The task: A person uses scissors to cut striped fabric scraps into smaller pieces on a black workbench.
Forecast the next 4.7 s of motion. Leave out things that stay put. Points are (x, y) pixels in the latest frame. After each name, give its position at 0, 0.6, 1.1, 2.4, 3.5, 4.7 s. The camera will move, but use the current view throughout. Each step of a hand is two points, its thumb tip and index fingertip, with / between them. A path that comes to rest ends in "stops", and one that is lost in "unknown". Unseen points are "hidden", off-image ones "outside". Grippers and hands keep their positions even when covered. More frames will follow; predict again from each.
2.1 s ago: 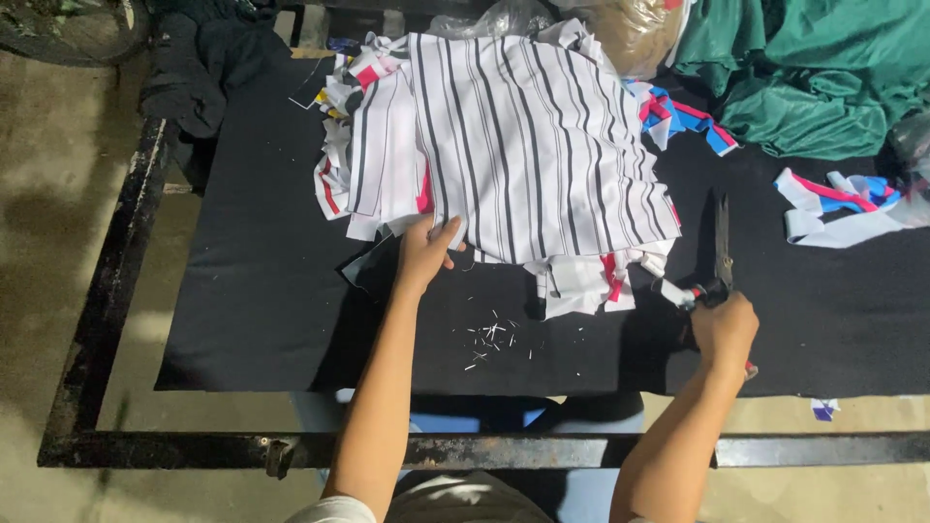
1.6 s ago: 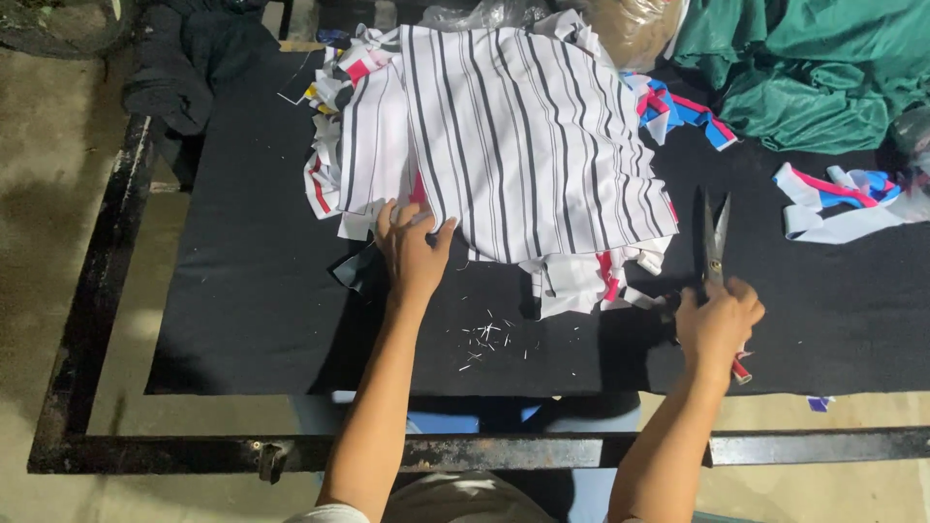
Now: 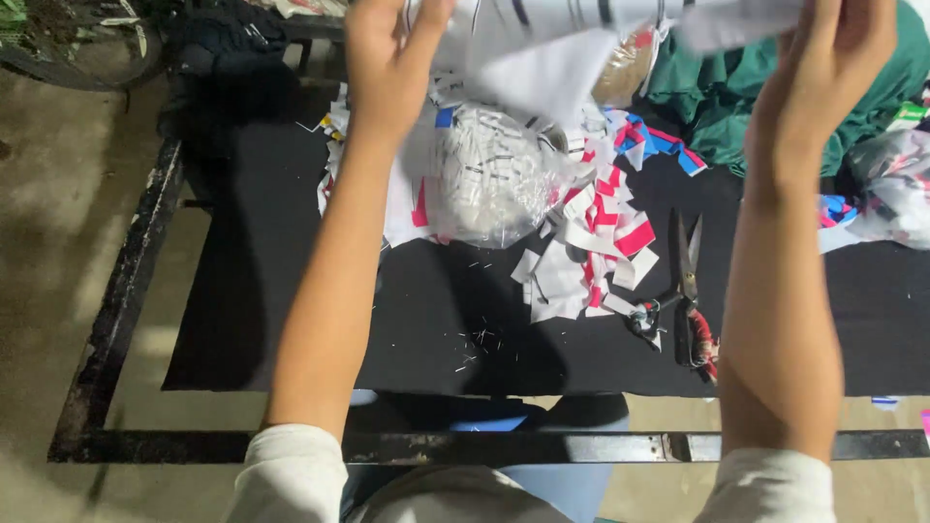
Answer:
large scissors with cloth-wrapped handles: (689, 288) (689, 288) (689, 288) (678, 278) (674, 286) (513, 346)
white fabric piece with black stripes: (559, 36) (520, 164) (523, 165) (523, 177) stops
right hand: outside/(804, 7) (606, 247)/(607, 234) (622, 260)/(620, 249) (665, 315)/(681, 313) (660, 318)/(669, 322) (535, 405)/(524, 395)

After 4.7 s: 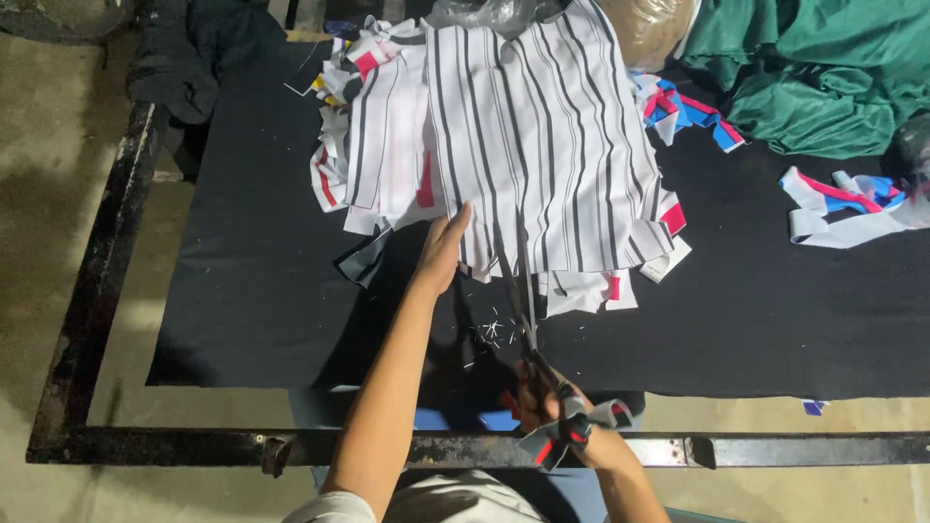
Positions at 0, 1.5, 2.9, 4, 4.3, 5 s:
large scissors with cloth-wrapped handles: (529, 337) (506, 305) (507, 300) (512, 300) (513, 296) (509, 269)
left hand: (466, 206)/(459, 206) (467, 209)/(465, 209) (468, 209)/(469, 212) (453, 215)/(469, 233) (455, 216)/(471, 235) (465, 210)/(465, 201)
right hand: (551, 403)/(538, 388) (496, 339)/(490, 323) (495, 333)/(492, 328) (498, 338)/(499, 339) (502, 336)/(502, 337) (506, 304)/(503, 303)

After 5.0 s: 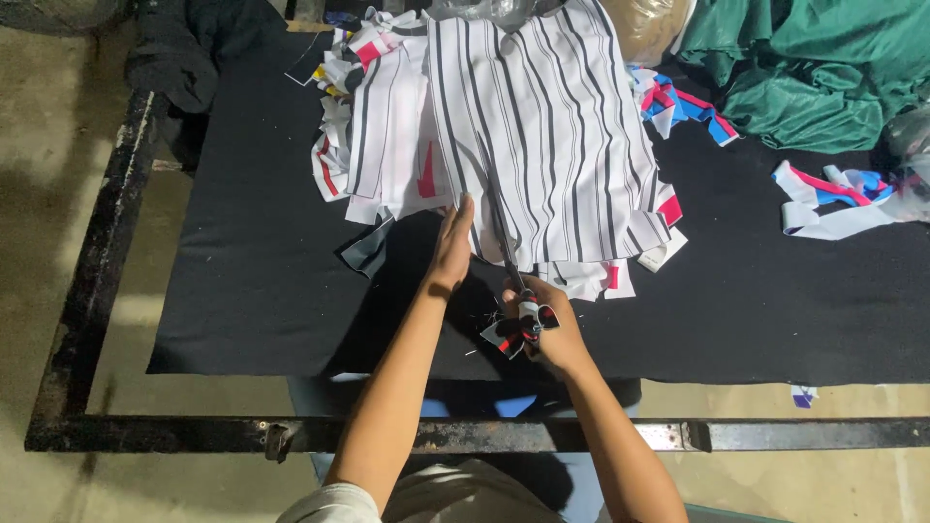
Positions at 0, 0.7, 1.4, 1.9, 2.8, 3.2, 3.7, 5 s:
large scissors with cloth-wrapped handles: (510, 257) (521, 253) (529, 256) (531, 256) (725, 293) (715, 298) (725, 322) (725, 322)
white fabric piece with black stripes: (543, 139) (542, 139) (543, 139) (543, 138) (543, 140) (542, 141) (541, 140) (549, 81)
left hand: (466, 199)/(465, 192) (465, 209)/(465, 197) (469, 206)/(465, 197) (467, 209)/(464, 201) (449, 197)/(454, 193) (445, 204)/(453, 204) (458, 200)/(466, 223) (458, 125)/(454, 121)
right hand: (507, 291)/(503, 291) (501, 292)/(499, 291) (498, 293)/(500, 300) (497, 294)/(499, 299) (691, 331)/(705, 337) (671, 321)/(693, 336) (612, 247)/(614, 237) (719, 176)/(712, 151)

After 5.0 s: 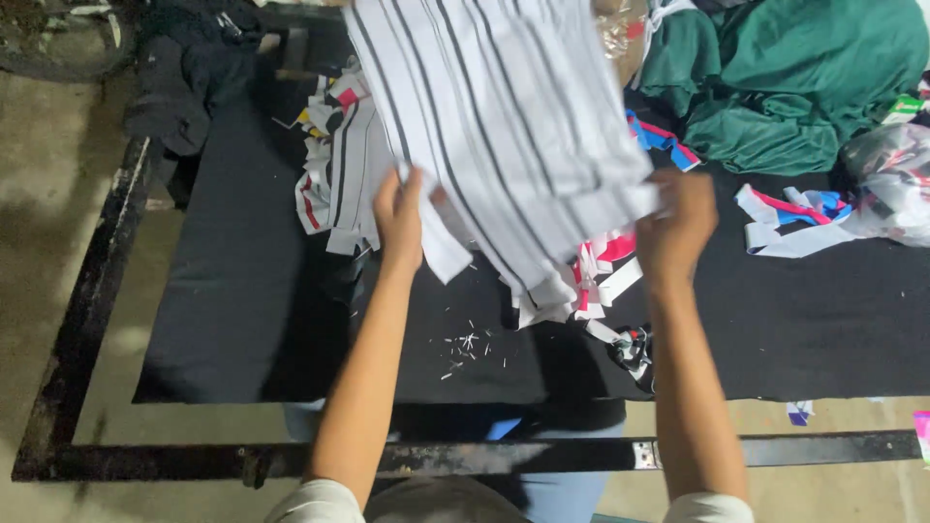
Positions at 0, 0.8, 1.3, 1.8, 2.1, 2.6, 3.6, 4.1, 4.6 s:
large scissors with cloth-wrapped handles: (642, 349) (672, 314) (669, 324) (584, 337) (496, 344) (489, 335) (473, 299) stops
white fabric piece with black stripes: (501, 123) (507, 183) stops
left hand: (420, 166)/(420, 161) (451, 238)/(443, 245) (441, 236)/(408, 257) (437, 228)/(431, 245) (432, 227)/(423, 249) (436, 229)/(430, 246) (431, 244)/(419, 227) stops
right hand: (665, 204)/(655, 181) (641, 353)/(663, 367) (673, 354)/(664, 352) (616, 381)/(578, 393) (524, 412)/(502, 404) (507, 393)/(496, 393) (479, 342)/(476, 347) (473, 339)/(479, 352) (479, 337)/(485, 355)

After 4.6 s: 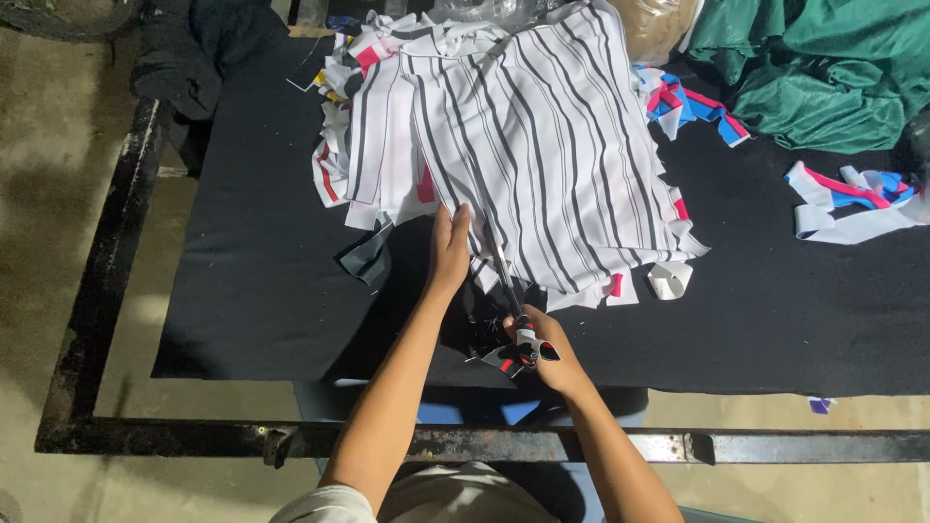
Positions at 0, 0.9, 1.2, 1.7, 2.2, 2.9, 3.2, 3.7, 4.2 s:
large scissors with cloth-wrapped handles: (506, 279) (508, 278) (508, 279) (509, 277) (511, 277) (511, 279) (512, 279) (536, 311) (742, 304)
right hand: (506, 319)/(511, 337) (509, 321)/(520, 342) (511, 320)/(519, 342) (513, 322)/(521, 341) (515, 324)/(522, 340) (513, 326)/(519, 342) (512, 326)/(518, 341) (547, 365)/(552, 374) (716, 337)/(727, 369)

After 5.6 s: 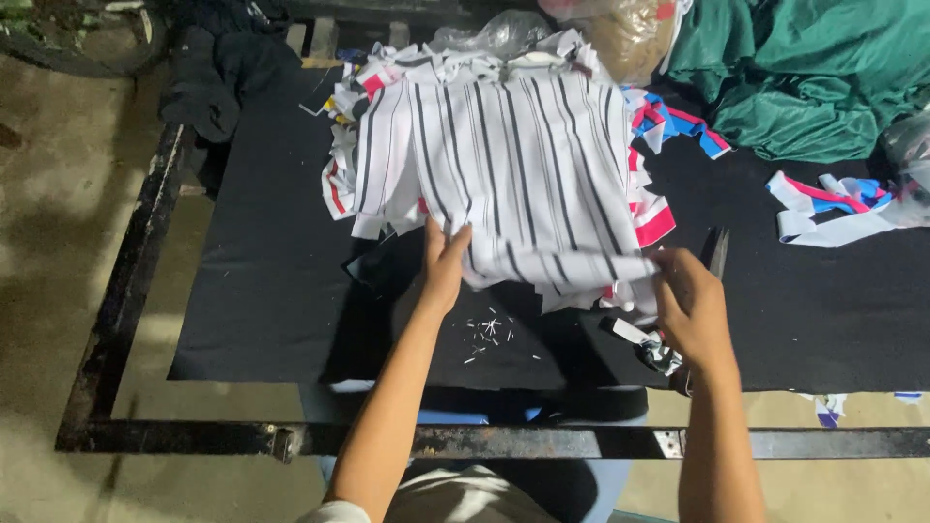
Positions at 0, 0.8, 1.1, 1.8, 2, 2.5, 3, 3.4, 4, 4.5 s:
white fabric piece with black stripes: (526, 180) outside (523, 107) (526, 170) (530, 172) (523, 170) (529, 186) (536, 194) stops
left hand: (479, 223)/(449, 198) outside (482, 179)/(441, 142) (446, 218)/(445, 237) (452, 217)/(451, 221) (453, 212)/(441, 215) (451, 210)/(428, 199) (455, 212)/(430, 218) (455, 206)/(455, 205) (457, 209)/(452, 217)
right hand: (656, 276)/(645, 254) (788, 68)/(814, 29) (647, 226)/(653, 188) (627, 286)/(618, 248) (627, 287)/(618, 252) (641, 276)/(633, 254) (597, 305)/(599, 301) (670, 315)/(680, 335) (674, 345)/(710, 357) (698, 346)/(685, 351)

